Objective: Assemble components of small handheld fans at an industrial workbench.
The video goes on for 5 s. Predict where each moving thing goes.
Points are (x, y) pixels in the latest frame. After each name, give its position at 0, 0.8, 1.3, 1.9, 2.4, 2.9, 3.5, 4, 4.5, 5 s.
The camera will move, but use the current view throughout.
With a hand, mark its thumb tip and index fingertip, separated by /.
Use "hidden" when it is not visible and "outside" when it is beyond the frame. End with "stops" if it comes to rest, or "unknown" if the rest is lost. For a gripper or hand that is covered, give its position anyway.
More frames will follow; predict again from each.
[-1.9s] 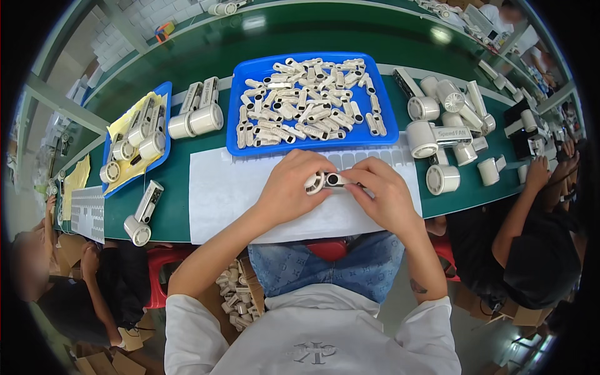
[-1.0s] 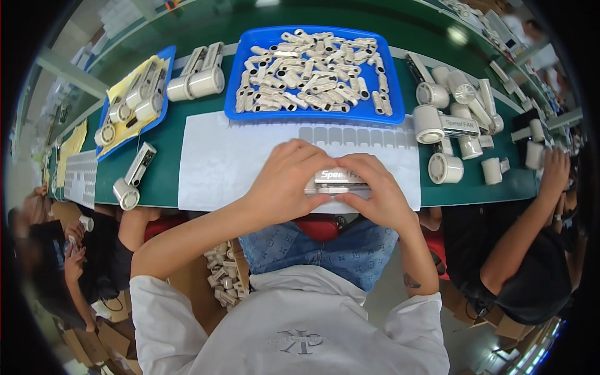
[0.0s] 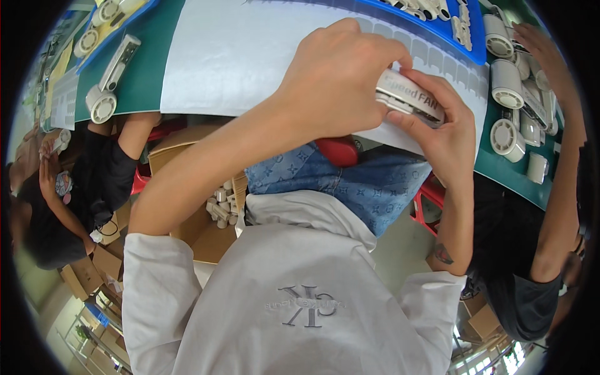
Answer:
white handheld fan: (398, 94) (399, 93) (380, 142) (397, 120) (404, 77) (401, 88) (397, 78) (77, 18) (108, 6) hidden
small white cover panel with black circle: (397, 106) (384, 103) (378, 179) (388, 139) (387, 90) (386, 99) hidden hidden hidden hidden
left hand: (373, 102)/(398, 69) (370, 101)/(395, 58) (468, 109)/(412, 95) (387, 75)/(389, 52) (361, 79)/(383, 48) (375, 93)/(390, 63) (374, 91)/(385, 57) (86, 11)/(78, 21) (107, 5)/(97, 8) outside
right hand: (390, 118)/(401, 77) (395, 119)/(403, 75) (332, 193)/(342, 135) (366, 151)/(380, 91) (391, 102)/(406, 59) (392, 108)/(406, 67) (396, 111)/(427, 56) (437, 186)/(432, 181) (401, 182)/(412, 176) unknown

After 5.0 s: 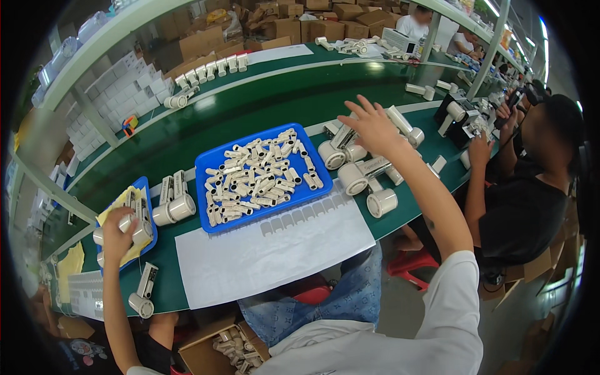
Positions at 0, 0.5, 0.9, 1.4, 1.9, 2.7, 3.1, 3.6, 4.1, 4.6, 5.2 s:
white handheld fan: (339, 145) (303, 185) (274, 245) (267, 240) (266, 239) (267, 240) (270, 240) (277, 239) (276, 238) (280, 234) (279, 243)
small white cover panel with black circle: hidden hidden hidden hidden hidden hidden (275, 181) (285, 220) (284, 232) (285, 230) (280, 241)
left hand: (134, 222)/(129, 212) (248, 257)/(222, 202) (269, 271)/(267, 240) (259, 265)/(257, 228) (248, 251)/(240, 221) (255, 236)/(248, 213) (256, 235)/(247, 214) (281, 232)/(277, 217) (276, 252)/(273, 230) (280, 244)/(275, 228) (275, 253)/(271, 240)
right hand: (356, 134)/(341, 113) (330, 185)/(323, 159) (311, 173)/(302, 166) (289, 178)/(284, 177) (282, 174)/(280, 169) (281, 193)/(271, 180) (276, 184)/(268, 176) (295, 227)/(283, 210) (293, 237)/(286, 227) (294, 235)/(286, 225) (289, 241)/(281, 229)

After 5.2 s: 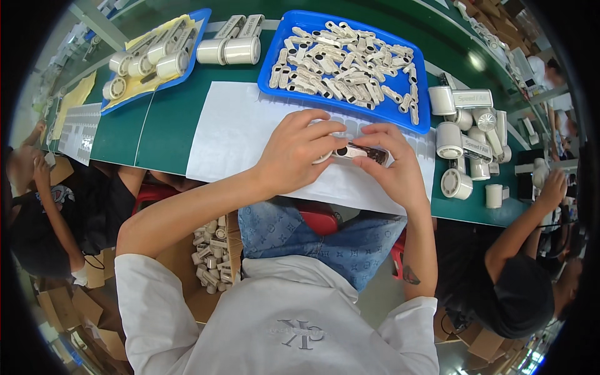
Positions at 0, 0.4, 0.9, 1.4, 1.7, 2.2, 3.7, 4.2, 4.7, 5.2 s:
white handheld fan: (349, 152) (339, 164) (345, 161) (346, 163) (126, 80) (103, 117) (92, 135) stops
small white cover panel with black circle: (349, 151) (340, 171) (345, 168) hidden hidden hidden hidden hidden hidden hidden
left hand: (332, 160)/(341, 142) (333, 171)/(339, 150) (339, 167)/(343, 141) (329, 175)/(335, 149) (142, 97)/(122, 84) (112, 114)/(103, 120) (31, 195)/(24, 203) unknown
right hand: (358, 157)/(358, 139) (344, 179)/(347, 146) (348, 176)/(350, 142) (369, 180)/(373, 145) (429, 200)/(439, 175) (406, 177)/(407, 156) (436, 208)/(429, 196) (452, 183)/(451, 170) (465, 142)/(463, 106) (475, 97)/(473, 80)

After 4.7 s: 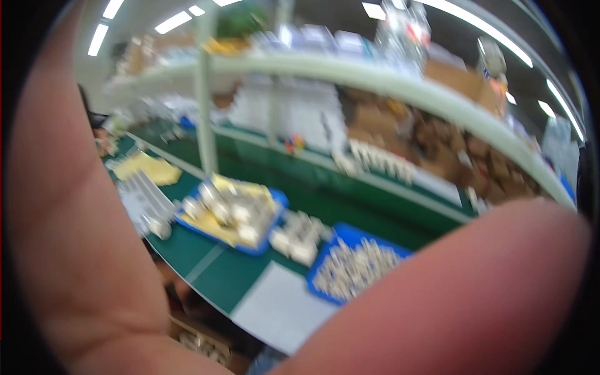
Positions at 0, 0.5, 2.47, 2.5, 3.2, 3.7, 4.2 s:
small white cover panel with black circle: hidden hidden outside outside (375, 344) (403, 332) (373, 328)
right hand: (452, 318)/(452, 291) (463, 280)/(462, 268) outside outside (376, 354)/(378, 339) (409, 335)/(397, 328) (377, 336)/(379, 326)

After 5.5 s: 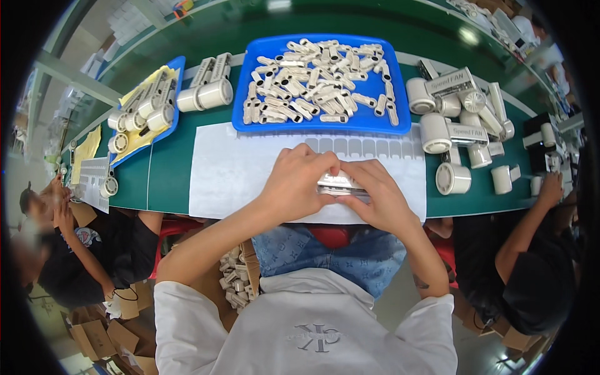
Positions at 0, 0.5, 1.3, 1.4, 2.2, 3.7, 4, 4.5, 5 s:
white handheld fan: (336, 184) (333, 181) (341, 180) (341, 178) (331, 176) (265, 198) (128, 168) (103, 183) (105, 181)
small white cover panel with black circle: (336, 191) (335, 190) (340, 187) (341, 185) (336, 186) (268, 189) hidden hidden hidden
left hand: (334, 196)/(332, 173) (330, 188)/(337, 168) (331, 190)/(337, 159) (329, 189)/(336, 158) (322, 187)/(331, 162) (250, 213)/(254, 184) (132, 178)/(121, 171) (105, 180)/(99, 185) (163, 137)/(152, 127)
right hand: (343, 200)/(340, 163) (343, 196)/(342, 163) (344, 194)/(344, 158) (342, 195)/(344, 159) (344, 193)/(348, 158) (332, 191)/(316, 158) (382, 197)/(372, 173) (439, 162)/(444, 137) (427, 130)/(426, 106)

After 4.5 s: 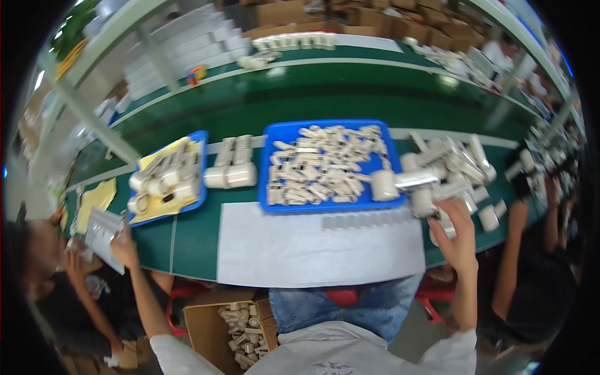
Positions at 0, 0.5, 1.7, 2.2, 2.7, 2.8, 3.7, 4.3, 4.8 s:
white handheld fan: (402, 183) (406, 187) (358, 238) (360, 236) (358, 235) (357, 235) (357, 241) (351, 246) (353, 240)
small white cover panel with black circle: hidden hidden (341, 166) (418, 263) (378, 237) (369, 230) (363, 239) (352, 249) (353, 243)
left hand: (125, 228)/(117, 232) (199, 205)/(190, 194) (336, 174)/(335, 160) (348, 247)/(354, 217) (350, 244)/(354, 225) (352, 243)/(354, 225) (350, 246)/(358, 235) (346, 255)/(350, 238) (348, 248)/(352, 228)
right hand: (434, 223)/(437, 203) (424, 197)/(422, 177) (379, 227)/(383, 210) (424, 268)/(408, 250) (378, 251)/(379, 232) (373, 239)/(372, 224) (370, 245)/(368, 234) (357, 257)/(358, 230) (358, 250)/(359, 224)

